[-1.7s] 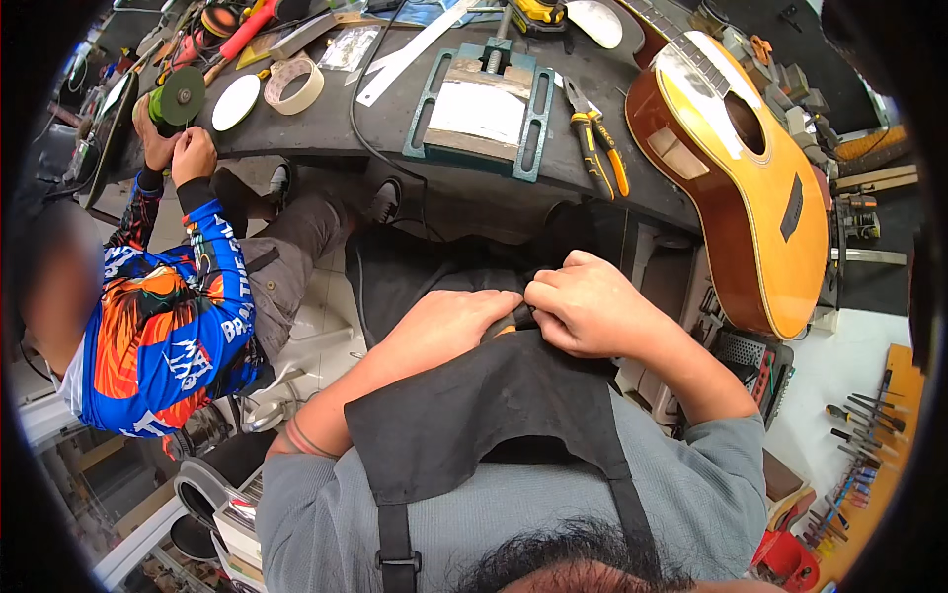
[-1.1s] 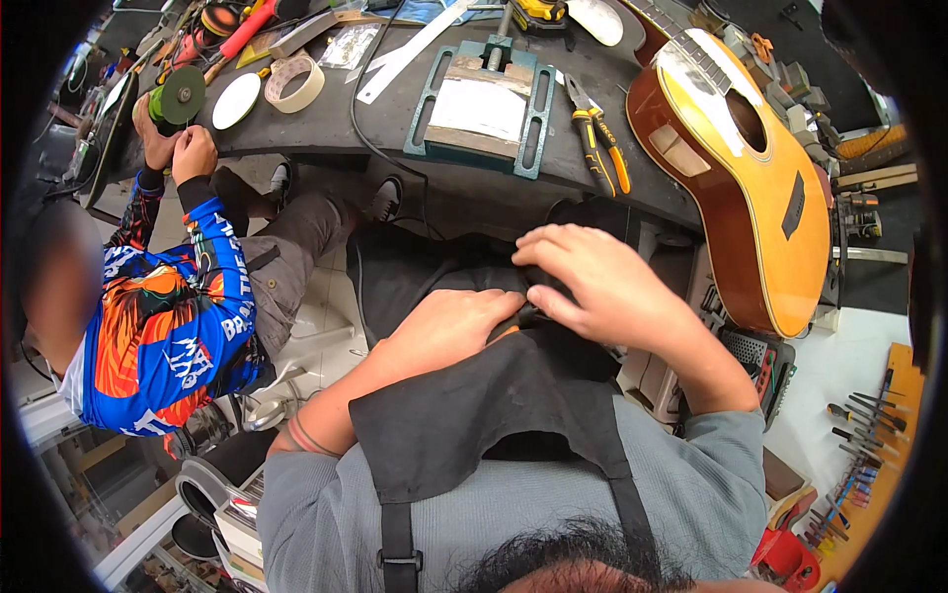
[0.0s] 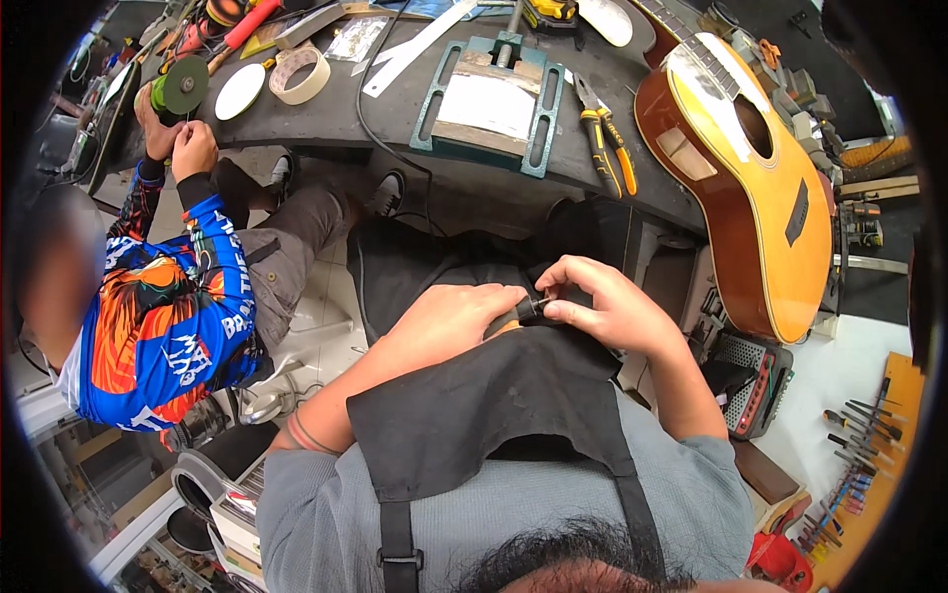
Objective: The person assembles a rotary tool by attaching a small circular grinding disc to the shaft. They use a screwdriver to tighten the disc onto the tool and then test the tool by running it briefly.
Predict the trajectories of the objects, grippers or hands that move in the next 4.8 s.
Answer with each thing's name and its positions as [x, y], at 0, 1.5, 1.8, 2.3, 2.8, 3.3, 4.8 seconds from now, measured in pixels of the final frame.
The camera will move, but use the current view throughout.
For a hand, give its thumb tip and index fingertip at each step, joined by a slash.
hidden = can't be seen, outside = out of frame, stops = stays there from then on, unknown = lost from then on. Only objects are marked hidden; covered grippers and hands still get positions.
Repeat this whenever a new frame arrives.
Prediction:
gray and orange rotary tool: [504, 323] [465, 338] [466, 338] [464, 337] [468, 332] [441, 263] [444, 328]
small circular grinding disc: [552, 298] [512, 319] [512, 318] [511, 314] [523, 310] [466, 210] [510, 228]
yellow and black pliers: [603, 132] [603, 132] [603, 132] [603, 132] [603, 132] [592, 120] [538, 267]
left hand: [522, 335]/[518, 300] [497, 357]/[498, 303] [499, 356]/[496, 301] [494, 353]/[494, 297] [499, 349]/[503, 296] [461, 273]/[464, 222] [467, 273]/[504, 283]
right hand: [548, 310]/[546, 289] [524, 340]/[504, 299] [520, 341]/[505, 298] [514, 337]/[496, 297] [530, 331]/[502, 300] [580, 158]/[609, 129] [542, 296]/[564, 277]

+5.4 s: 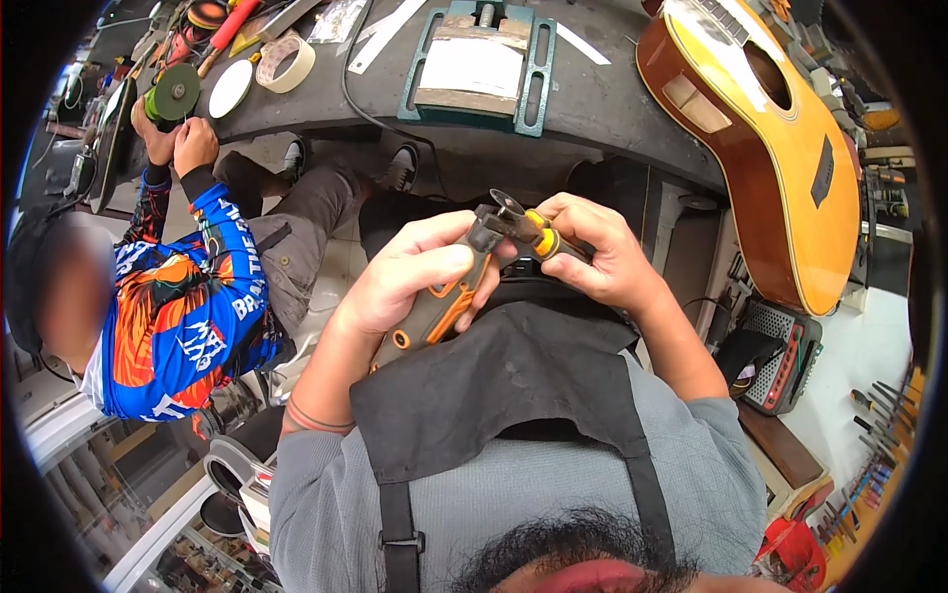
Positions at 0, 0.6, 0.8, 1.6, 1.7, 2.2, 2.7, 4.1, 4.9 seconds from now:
gray and orange rotary tool: [440, 301] [462, 254] [434, 268] [418, 236] [416, 222] [434, 241] [437, 250] [439, 256] [451, 278]
small circular grinding disc: [507, 202] [500, 197] [458, 161] [412, 94] [397, 79] [422, 98] [424, 107] [417, 150] [442, 253]
yellow and black pliers: [544, 237] [536, 234] [533, 216] [600, 110] stops
left hand: [467, 255]/[507, 253] [489, 251]/[489, 204] [452, 227]/[467, 193] [416, 159]/[437, 136] [412, 141]/[427, 119] [432, 183]/[440, 131] [434, 195]/[445, 143] [415, 220]/[450, 166] [457, 271]/[467, 239]
right hand: [538, 270]/[556, 240] [534, 260]/[563, 246] [537, 239]/[557, 229] [466, 275]/[467, 216] [439, 297]/[446, 205] [436, 335]/[426, 256] [441, 344]/[436, 266] [451, 329]/[437, 242] [460, 288]/[439, 229]

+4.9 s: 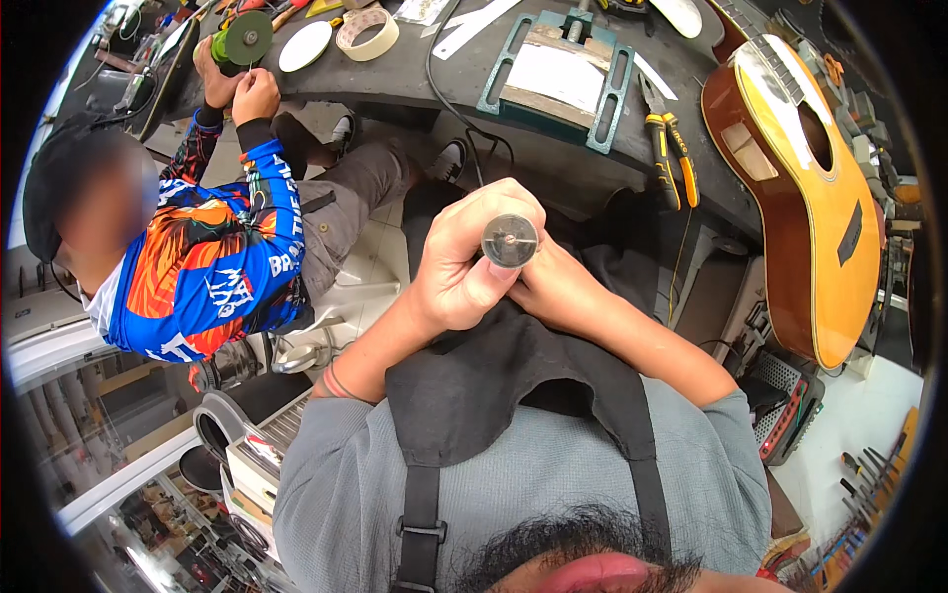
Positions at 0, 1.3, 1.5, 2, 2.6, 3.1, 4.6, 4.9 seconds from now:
gray and orange rotary tool: [499, 270] [473, 246] [473, 247] [472, 250] [474, 254] [473, 256] [477, 258] [477, 265]
small circular grinding disc: [510, 240] [480, 110] [478, 110] [475, 112] [475, 119] [475, 119] [511, 243] [511, 254]
left hand: [523, 258]/[533, 232] [485, 191]/[474, 122] [482, 196]/[475, 124] [480, 196]/[477, 135] [484, 202]/[469, 132] [483, 209]/[464, 133] [512, 265]/[519, 227] [514, 270]/[520, 237]
right hand: [497, 284]/[489, 223] [465, 342]/[459, 256] [466, 345]/[460, 259] [467, 345]/[463, 267] [469, 351]/[462, 272] [468, 353]/[464, 271] [475, 287]/[470, 237] [477, 286]/[471, 240]

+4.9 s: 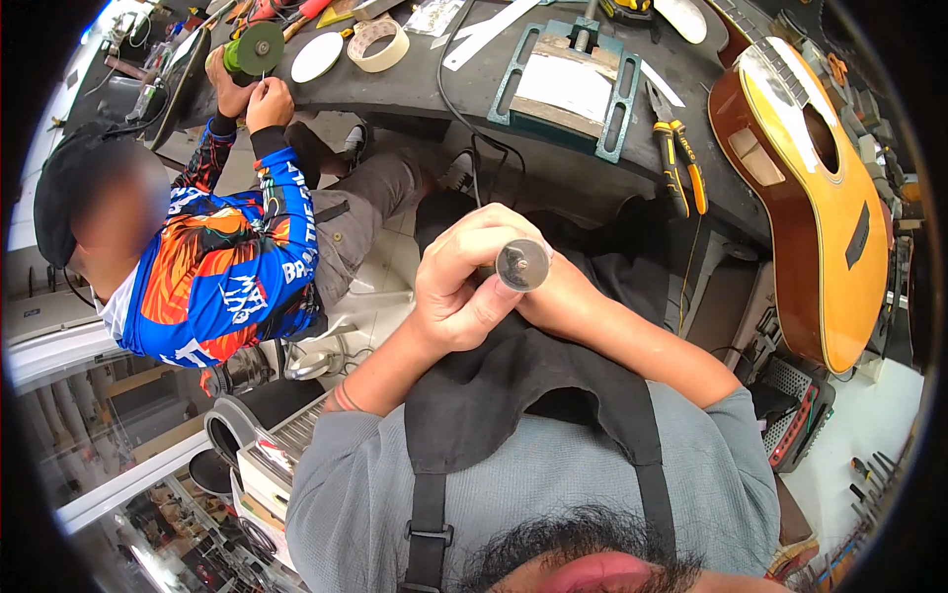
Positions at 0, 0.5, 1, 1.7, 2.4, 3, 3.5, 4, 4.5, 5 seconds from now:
gray and orange rotary tool: [489, 274] [458, 220] [454, 223] [461, 212] [466, 217] [483, 231] [496, 231] [489, 222] [514, 236] [554, 261]
small circular grinding disc: [521, 264] [475, 201] [475, 208] [479, 201] [483, 201] [520, 219] [518, 226] [512, 195] [555, 210] [607, 237]
left hand: [524, 280]/[531, 247] [474, 209]/[472, 190] [475, 220]/[469, 202] [473, 211]/[483, 198] [485, 211]/[487, 203] [516, 228]/[519, 217] [518, 228]/[522, 221] [507, 237]/[503, 194] [524, 252]/[533, 212] [553, 290]/[576, 233]
right hand: [489, 294]/[483, 249] [487, 243]/[490, 202] [461, 230]/[480, 193] [471, 219]/[479, 187] [478, 208]/[485, 183] [527, 212]/[527, 215] [521, 219]/[522, 215] [524, 192]/[516, 186] [566, 213]/[553, 205] [624, 234]/[603, 224]

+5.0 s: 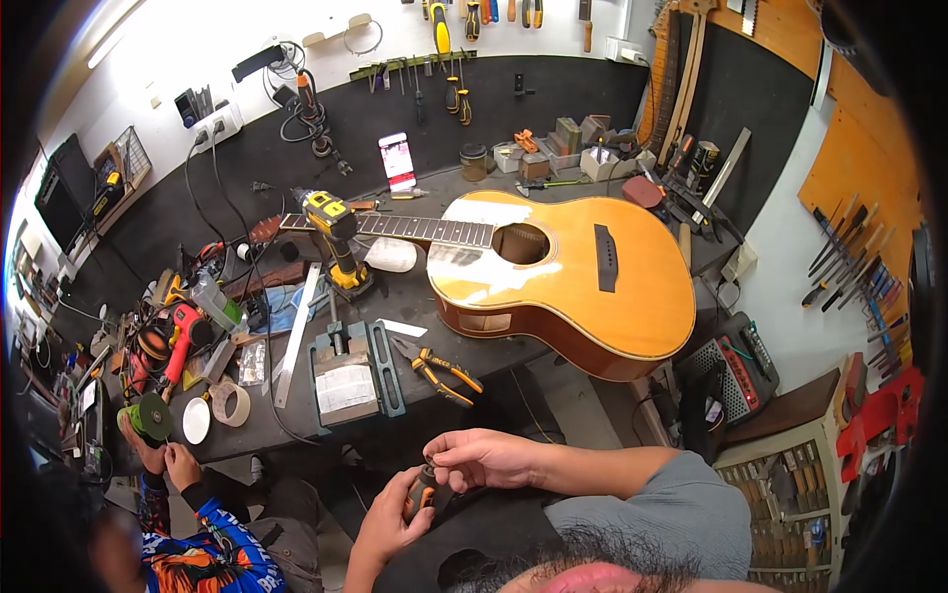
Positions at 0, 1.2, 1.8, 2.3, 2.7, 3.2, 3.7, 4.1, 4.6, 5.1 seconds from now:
gray and orange rotary tool: [419, 497] [398, 488] [379, 501] [303, 481] [303, 474] [304, 474] [354, 498] [355, 485] [354, 477] [355, 474]
small circular grinding disc: [431, 463] [397, 456] [385, 474] [253, 454] [257, 445] [288, 448] [345, 477] [352, 460] [351, 447] [353, 444]
black and yellow screwdriver: [464, 98] [464, 98] [464, 98] [464, 98] [459, 102] [540, 80] [432, 195] [255, 469] [259, 449] [270, 441]
left hand: [433, 513]/[420, 470] [410, 492]/[404, 465] [389, 507]/[379, 477] [281, 475]/[278, 457] [285, 462]/[281, 448] [317, 475]/[295, 444] [363, 494]/[339, 472] [369, 480]/[338, 457] [368, 470]/[340, 449] [372, 467]/[342, 443]
right hand: [437, 454]/[426, 456] [406, 447]/[393, 451] [409, 410]/[399, 403] [481, 116]/[493, 105] [463, 117]/[484, 101] [536, 69]/[541, 77] unknown

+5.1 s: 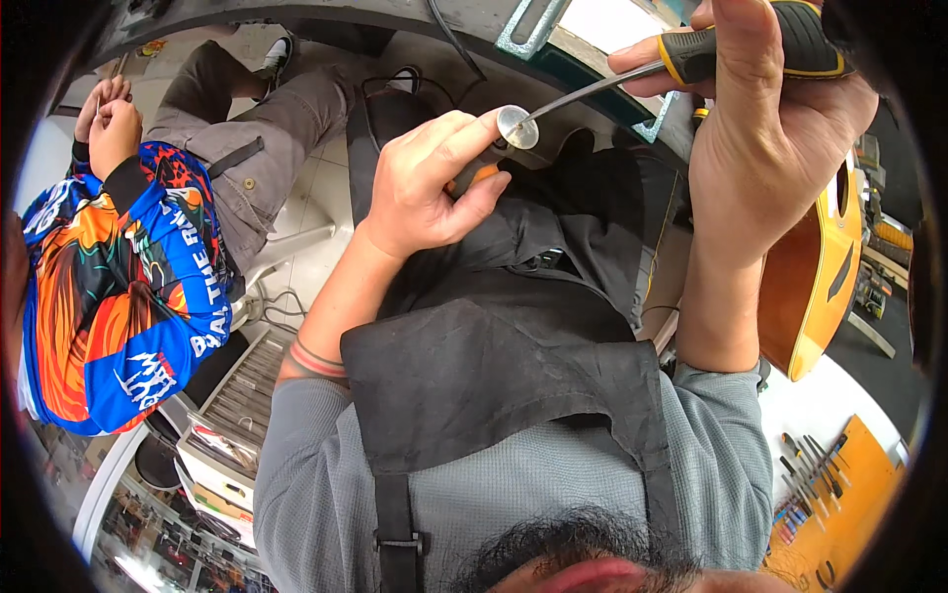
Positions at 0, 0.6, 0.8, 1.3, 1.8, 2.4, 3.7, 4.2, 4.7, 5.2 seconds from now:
gray and orange rotary tool: [476, 172] [482, 177] [489, 183] [506, 205] [530, 211] hidden hidden hidden [534, 383] [560, 355]
small circular grinding disc: [517, 126] [525, 131] [534, 134] [554, 160] [587, 169] [579, 333] [558, 386] [557, 385] [570, 374] [599, 345]
black and yellow screwdriver: [687, 58] [692, 78] [712, 104] [738, 137] [765, 134] [693, 379] [639, 407] [656, 399] [678, 390] [696, 353]
left hand: [503, 177]/[511, 114] [505, 180]/[517, 119] [507, 182]/[520, 127] [525, 207]/[543, 153] [540, 213]/[571, 161] [518, 338]/[573, 325] [500, 388]/[556, 374] [502, 394]/[551, 371] [520, 387]/[568, 365] [543, 354]/[597, 334]
right hand: outside [758, 22]/[723, 26] [803, 50]/[737, 42] [841, 91]/[753, 93] [862, 130]/[834, 101] [709, 397]/[687, 343] [650, 419]/[608, 392] [654, 409]/[610, 381] [671, 382]/[632, 369] [694, 356]/[705, 346]

